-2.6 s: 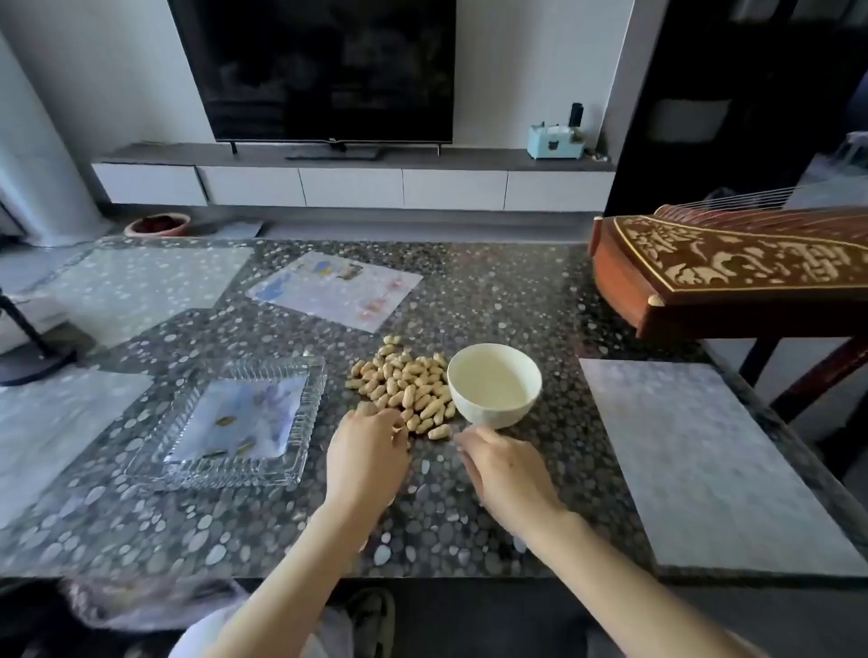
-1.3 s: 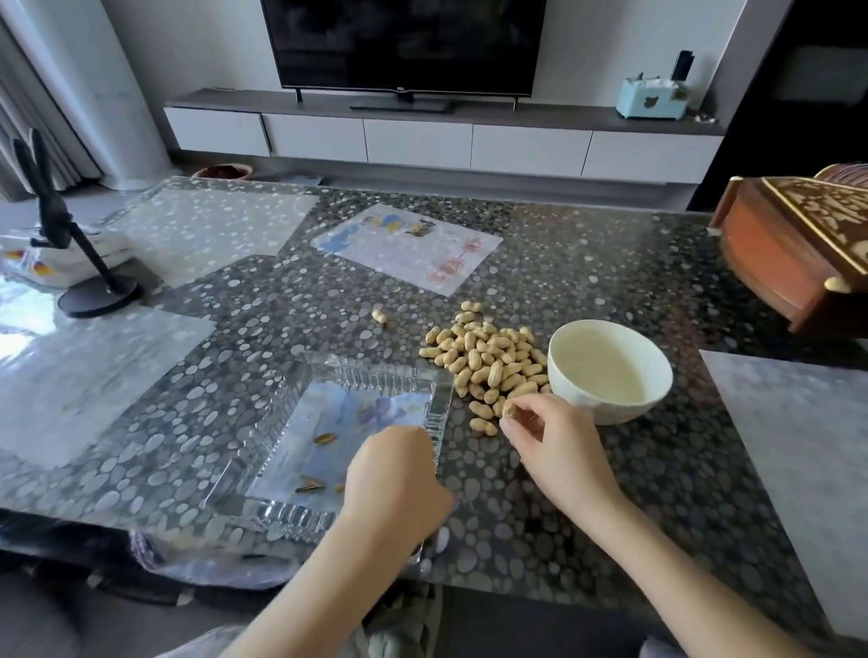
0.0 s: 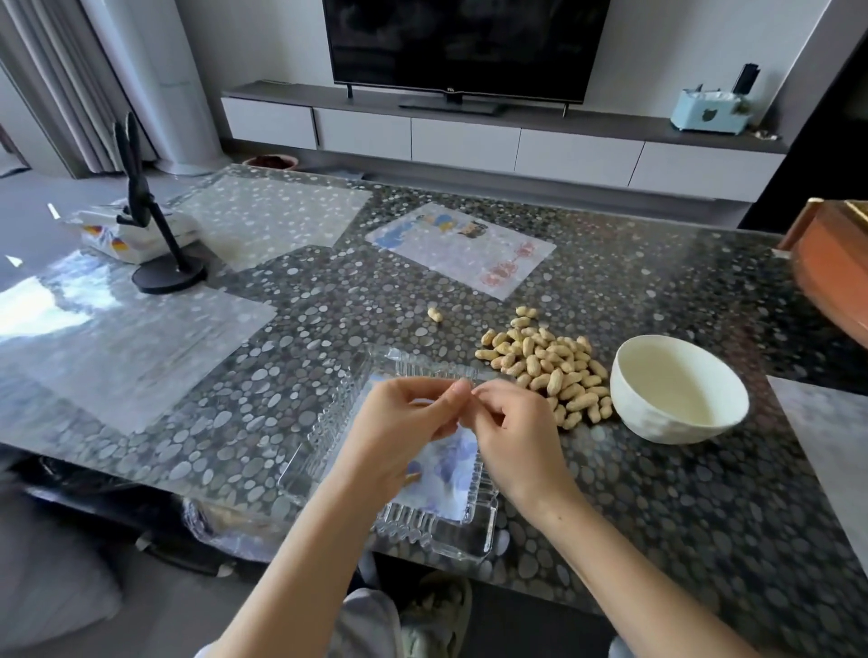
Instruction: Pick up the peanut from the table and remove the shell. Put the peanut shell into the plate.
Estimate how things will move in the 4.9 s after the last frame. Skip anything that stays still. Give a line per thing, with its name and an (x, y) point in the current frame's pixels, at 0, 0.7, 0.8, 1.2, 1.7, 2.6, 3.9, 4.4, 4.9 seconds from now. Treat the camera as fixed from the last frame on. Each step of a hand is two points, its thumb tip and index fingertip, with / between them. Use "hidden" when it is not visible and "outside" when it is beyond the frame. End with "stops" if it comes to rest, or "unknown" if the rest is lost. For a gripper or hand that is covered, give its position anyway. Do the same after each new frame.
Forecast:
white bowl: (678, 389) (678, 389) (678, 389) (678, 389) (678, 389) (678, 389) (752, 441) (755, 467) (755, 467)
peanut pod: (468, 393) (447, 396) (447, 396) (460, 392) (638, 366) (685, 355) (427, 406) stops
peanut pod: hidden hidden hidden hidden hidden hidden (549, 435) (581, 413) (559, 414)
left hand: (475, 381)/(480, 391) (451, 379)/(456, 403) (449, 377)/(457, 403) (462, 365)/(468, 384) (638, 347)/(644, 367) (641, 328)/(625, 358) (560, 424)/(563, 411) (596, 424)/(579, 410) (579, 436)/(560, 410)
right hand: (460, 390)/(455, 417) (443, 389)/(447, 410) (443, 387)/(448, 412) (461, 371)/(452, 411) (651, 348)/(655, 391) (693, 349)/(686, 344) (677, 460)/(717, 486) (627, 410)/(634, 444) (562, 401)/(544, 412)

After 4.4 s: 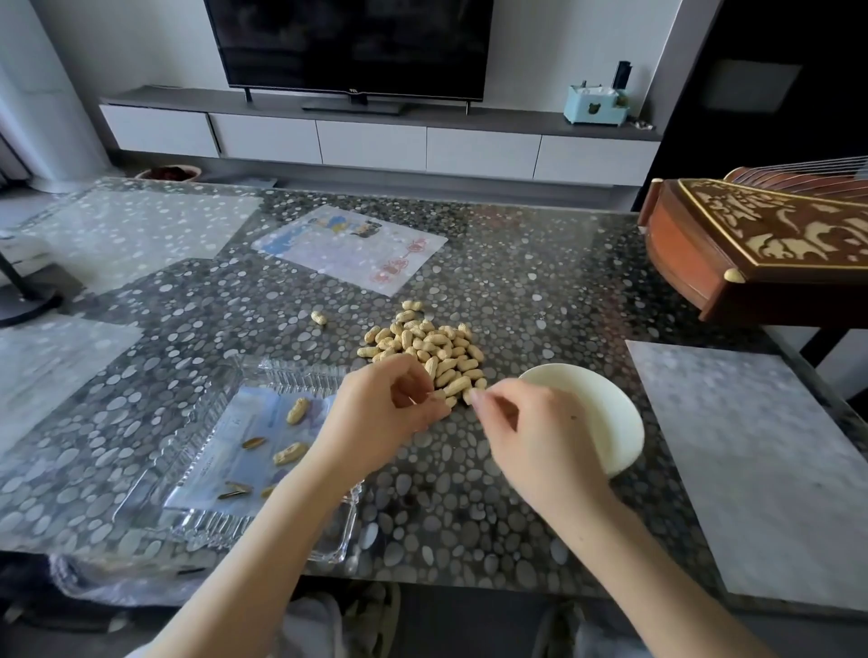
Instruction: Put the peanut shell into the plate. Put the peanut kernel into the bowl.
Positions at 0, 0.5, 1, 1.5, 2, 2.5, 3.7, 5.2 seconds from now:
peanut pod: (434, 396) (409, 401) (369, 404) (403, 404) (458, 376) (537, 382) (525, 363) (317, 406)
left hand: (449, 404)/(431, 394) (425, 419)/(407, 396) (369, 402)/(366, 395) (396, 407)/(400, 399) (455, 373)/(461, 391) (541, 371)/(554, 383) (500, 366)/(514, 373) (314, 393)/(319, 407)
right hand: (466, 387)/(479, 419) (406, 387)/(392, 400) (357, 399)/(382, 440) (377, 410)/(389, 427) (449, 377)/(464, 405) (552, 365)/(530, 403) (531, 373)/(522, 353) (487, 361)/(476, 357)

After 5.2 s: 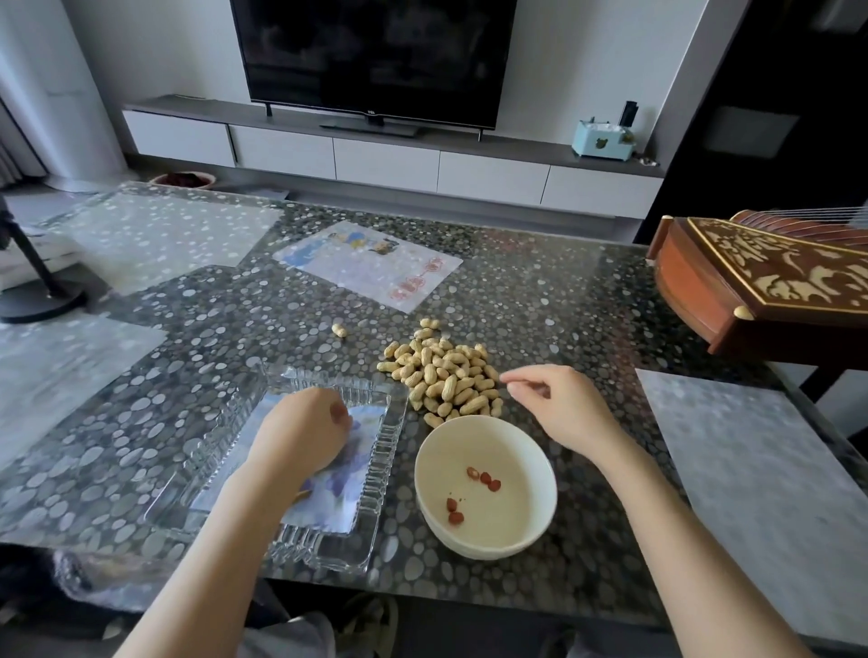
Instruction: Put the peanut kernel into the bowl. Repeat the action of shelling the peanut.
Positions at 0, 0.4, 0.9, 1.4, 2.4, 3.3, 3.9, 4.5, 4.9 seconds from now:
peanut pod: (336, 417) hidden hidden hidden (325, 445) stops
peanut pod: hidden (469, 380) (458, 386) (416, 380) (509, 421) (470, 448) (479, 436) (473, 428) (483, 421)
left hand: (338, 403)/(342, 418) (400, 370)/(406, 373) (464, 379)/(463, 393) (424, 355)/(435, 395) (498, 396)/(507, 436) (472, 414)/(464, 450) (481, 410)/(473, 440) (475, 406)/(470, 442) (479, 402)/(490, 437)
right hand: (507, 381)/(496, 377) (473, 381)/(475, 380) (460, 380)/(464, 424) (420, 373)/(420, 400) (521, 401)/(530, 454) (490, 453)/(485, 441) (514, 407)/(501, 424) (471, 416)/(453, 407) (494, 395)/(466, 404)

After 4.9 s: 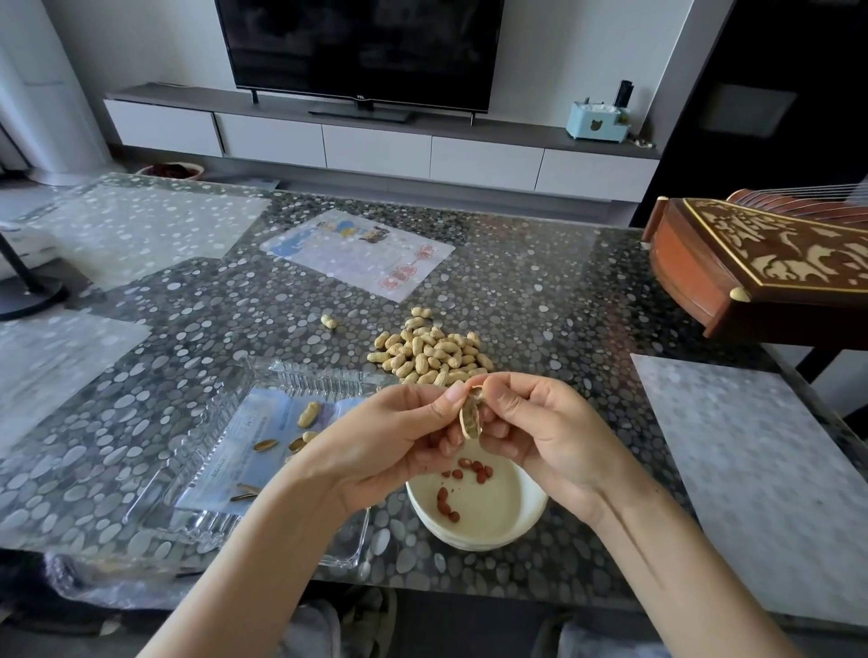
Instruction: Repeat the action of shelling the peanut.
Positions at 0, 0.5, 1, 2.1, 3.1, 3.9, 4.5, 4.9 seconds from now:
peanut pod: (471, 412) (356, 408) (292, 442) stops
peanut pod: hidden hidden (444, 368) (445, 391) (414, 385) (436, 394) (505, 408) (522, 395)
left hand: (467, 393)/(478, 428) (364, 385)/(355, 432) (300, 375)/(269, 418) (443, 385)/(459, 409) (419, 368)/(426, 399) (440, 378)/(453, 401) (493, 394)/(507, 423) (493, 419)/(462, 435)
right hand: (482, 385)/(455, 394) (371, 392)/(359, 390) (448, 355)/(448, 353) (440, 375)/(438, 372) (401, 397)/(414, 425) (440, 383)/(443, 443) (513, 395)/(506, 433) (525, 375)/(525, 428)

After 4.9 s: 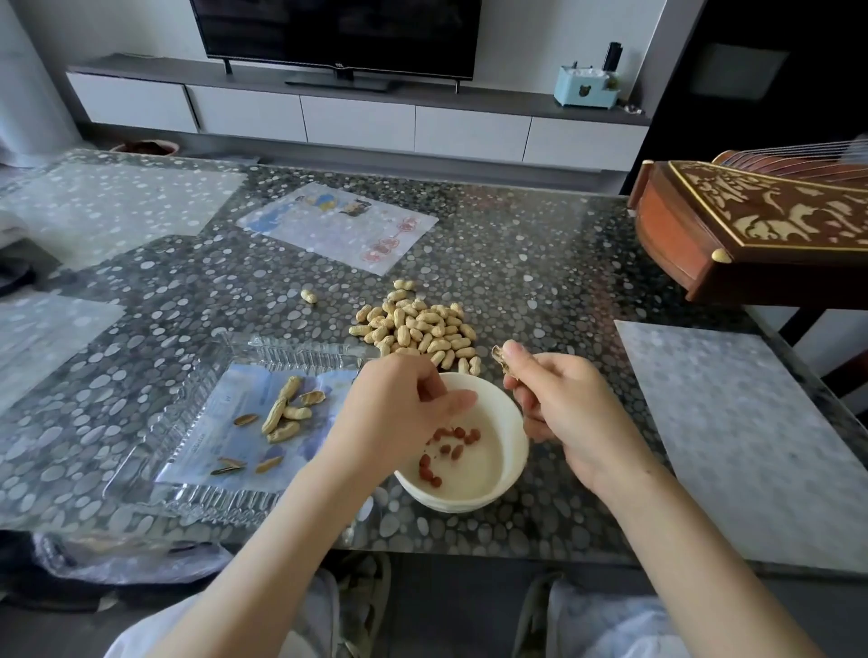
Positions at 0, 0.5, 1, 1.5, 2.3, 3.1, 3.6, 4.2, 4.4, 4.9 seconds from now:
peanut pod: (500, 360) (373, 367) (329, 404) stops
peanut pod: hidden hidden hidden (476, 365) (443, 346) (425, 346) (444, 341) (458, 361) (455, 371) (465, 370)
left hand: (472, 385)/(442, 402) (312, 379)/(292, 409) (291, 360)/(287, 383) (335, 330)/(331, 358) (433, 328)/(437, 330) (437, 323)/(449, 349) (442, 322)/(450, 359) (449, 337)/(451, 382) (446, 349)/(446, 389) (438, 368)/(439, 396)
right hand: (503, 340)/(503, 393) (366, 372)/(378, 376) (419, 328)/(430, 341) (463, 355)/(475, 366) (448, 337)/(430, 354) (428, 337)/(422, 374) (446, 328)/(449, 380) (465, 335)/(469, 398) (464, 344)/(473, 408) (471, 352)/(477, 409)

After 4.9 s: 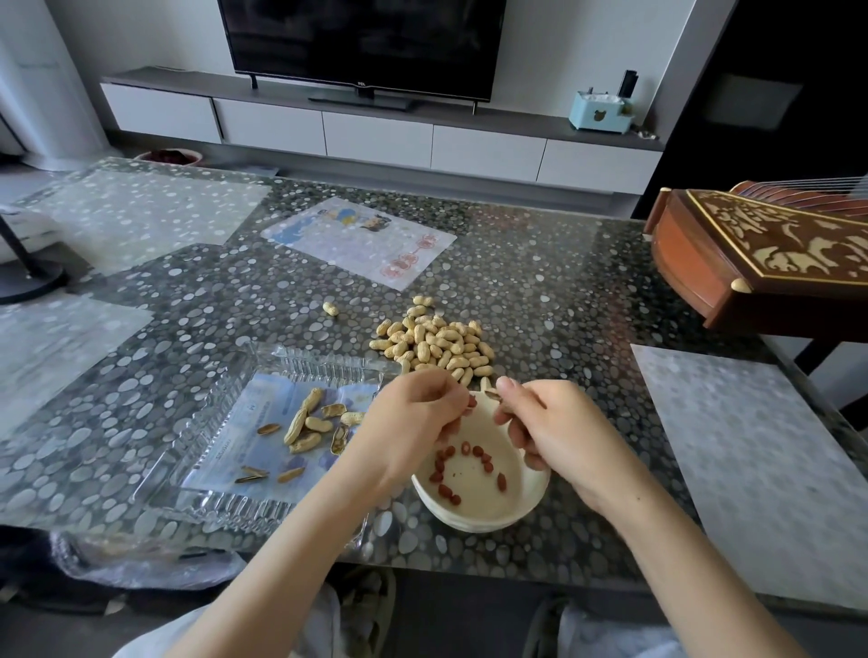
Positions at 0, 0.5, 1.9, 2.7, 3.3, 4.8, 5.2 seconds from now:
peanut pod: (490, 389) (495, 408) (486, 373) (513, 394) (354, 396) hidden hidden
peanut pod: hidden hidden hidden hidden hidden (456, 376) (463, 394)
left hand: (464, 387)/(464, 415) (460, 408)/(470, 387) (483, 359)/(471, 403) (472, 373)/(469, 390) (301, 383)/(305, 385) (454, 366)/(461, 384) (478, 398)/(468, 416)
right hand: (496, 373)/(499, 429) (488, 416)/(488, 411) (491, 355)/(483, 403) (508, 381)/(518, 415) (347, 382)/(351, 396) (457, 395)/(456, 380) (459, 389)/(458, 424)

